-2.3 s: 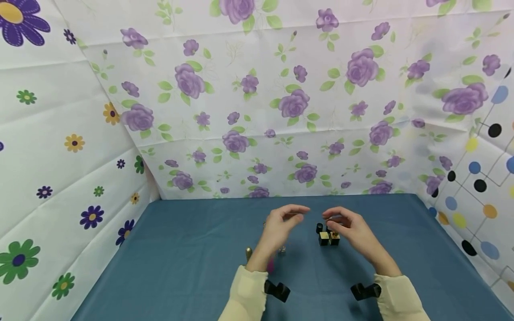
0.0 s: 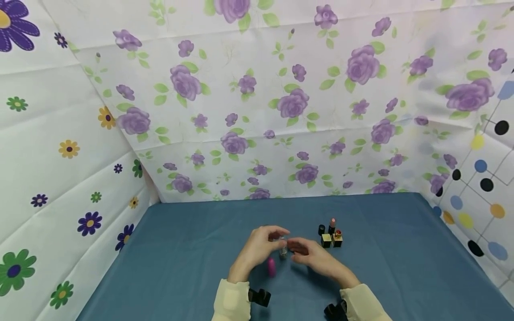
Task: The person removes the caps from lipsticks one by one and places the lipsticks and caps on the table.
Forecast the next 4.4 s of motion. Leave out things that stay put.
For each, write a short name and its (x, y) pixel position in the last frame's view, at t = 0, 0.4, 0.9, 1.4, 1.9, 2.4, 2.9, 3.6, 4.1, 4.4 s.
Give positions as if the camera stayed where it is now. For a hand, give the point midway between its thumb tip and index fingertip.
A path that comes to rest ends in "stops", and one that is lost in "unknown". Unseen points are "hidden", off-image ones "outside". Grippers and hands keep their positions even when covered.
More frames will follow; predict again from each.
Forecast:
silver lipstick tube: (284, 253) (284, 253) (285, 257) (285, 245) (285, 241) (285, 242) (286, 245) (286, 244) (281, 243) (286, 241)
clear lipstick cap: (284, 245) (283, 245) (284, 248) (284, 236) (284, 232) (283, 232) (284, 233) (284, 233) (274, 225) (272, 224)
left hand: (285, 236) (285, 240) (284, 237) (281, 222) (281, 217) (280, 216) (282, 216) (280, 215) (269, 208) (268, 208)

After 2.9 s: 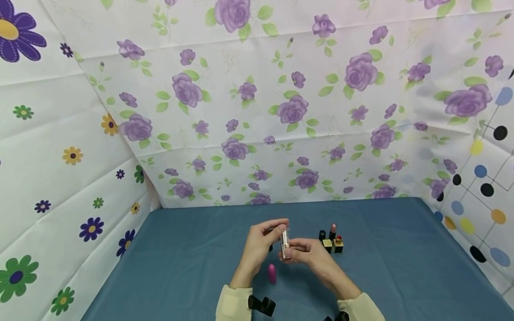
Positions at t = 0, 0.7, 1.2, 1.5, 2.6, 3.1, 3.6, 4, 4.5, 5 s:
silver lipstick tube: (286, 250) (286, 249) (282, 248) (286, 246) (306, 230) (306, 223) (305, 221) (304, 222) (304, 223) (303, 227)
clear lipstick cap: (284, 238) (284, 238) (274, 230) (272, 229) (282, 232) (287, 227) (292, 225) (293, 224) (293, 227) (293, 230)
left hand: (283, 221) (280, 220) (269, 213) (268, 212) (281, 217) (287, 214) (291, 212) (293, 213) (293, 219) (293, 220)
right hand: (279, 243) (278, 244) (278, 250) (281, 248) (299, 227) (300, 224) (298, 222) (298, 224) (299, 225) (300, 229)

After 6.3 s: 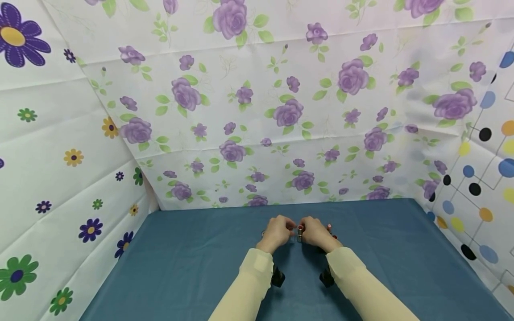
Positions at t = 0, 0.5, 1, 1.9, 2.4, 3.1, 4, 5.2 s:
left hand: (291, 227) (291, 227) (290, 220) (287, 212) (279, 218) (277, 225) (276, 255) (272, 263)
right hand: (299, 232) (297, 230) (295, 228) (293, 217) (292, 224) (288, 234) (279, 250) (273, 260)

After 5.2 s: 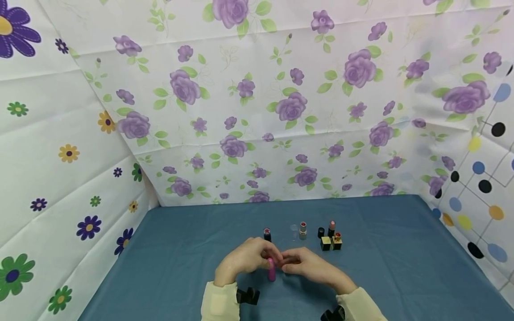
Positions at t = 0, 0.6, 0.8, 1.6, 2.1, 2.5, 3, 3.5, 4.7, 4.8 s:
pink lipstick tube: (272, 276) (277, 266) (279, 259) (284, 249) (286, 248) (287, 243) (287, 242) (289, 243) (307, 228) (308, 229)
pink lipstick cap: (271, 265) (276, 256) (277, 249) (282, 237) (284, 237) (284, 232) (284, 231) (286, 231) (291, 228) (292, 229)
left hand: (274, 261) (276, 241) (277, 233) (281, 223) (282, 222) (283, 217) (283, 216) (284, 216) (288, 216) (290, 217)
right hand: (275, 258) (272, 259) (273, 254) (277, 243) (278, 242) (279, 238) (280, 238) (282, 237) (301, 227) (301, 228)

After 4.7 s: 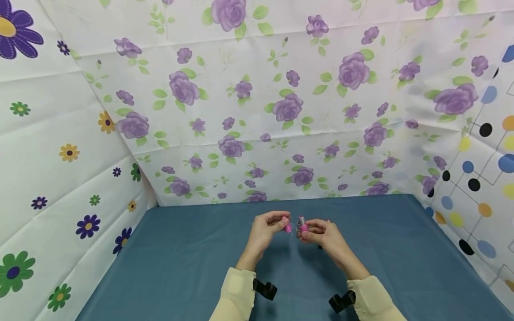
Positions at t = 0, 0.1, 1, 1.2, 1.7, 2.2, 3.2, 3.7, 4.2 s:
pink lipstick tube: (304, 226) (304, 228) (303, 235) stops
pink lipstick cap: (288, 226) (289, 227) (293, 238) (293, 240) (293, 240) (293, 241) (293, 243) (293, 243) hidden
left hand: (285, 214) (286, 216) (292, 229) (292, 231) (292, 233) (292, 235) (280, 215) (278, 217) (266, 216)
right hand: (298, 226) (298, 226) (297, 236) (297, 239) (297, 239) (298, 239) (301, 218) (292, 226) (280, 231)

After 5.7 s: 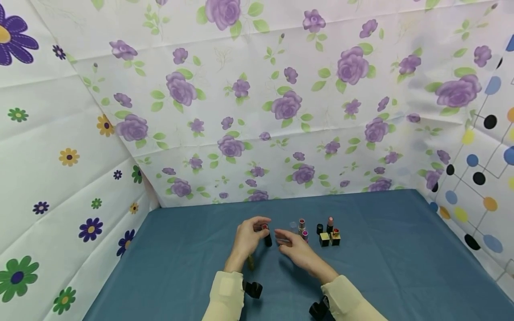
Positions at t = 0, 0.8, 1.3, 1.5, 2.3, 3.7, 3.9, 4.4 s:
black lipstick tube: (268, 241) (272, 242) (271, 243) (272, 242) (272, 241) (273, 241) (275, 236) (289, 231)
black lipstick cap with clear top: (266, 230) (270, 232) (271, 232) (270, 231) (270, 227) (256, 214) (257, 214) (270, 222)
left hand: (267, 224) (269, 219) (269, 217) (269, 216) (268, 214) (255, 204) (253, 203) (268, 210)
right hand: (274, 236) (269, 234) (267, 236) (267, 235) (266, 233) (271, 241) (271, 239) (285, 231)

